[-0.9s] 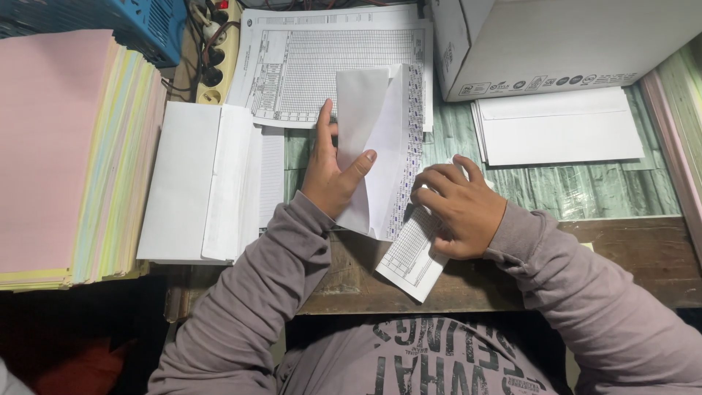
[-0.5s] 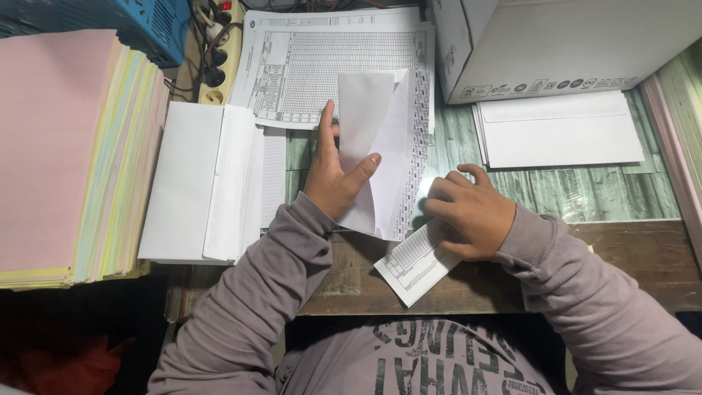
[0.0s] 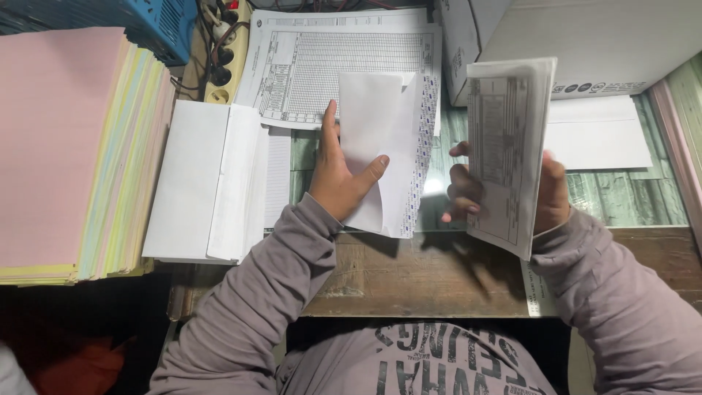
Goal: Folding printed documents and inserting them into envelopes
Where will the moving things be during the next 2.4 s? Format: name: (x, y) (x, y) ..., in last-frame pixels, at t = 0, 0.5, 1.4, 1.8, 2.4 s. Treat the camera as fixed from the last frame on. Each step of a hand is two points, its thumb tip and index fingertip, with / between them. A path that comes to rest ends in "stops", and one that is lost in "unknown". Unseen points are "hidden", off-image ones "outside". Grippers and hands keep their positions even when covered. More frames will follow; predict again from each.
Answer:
folded printed form: (507, 156) (492, 143) (463, 163) stops
left hand: (387, 160)/(331, 100) (395, 159)/(330, 97) (413, 177)/(341, 98) stops
right hand: (550, 163)/(454, 144) (468, 175)/(466, 148) (449, 172)/(448, 156) (449, 173)/(453, 159) (449, 174)/(461, 158)

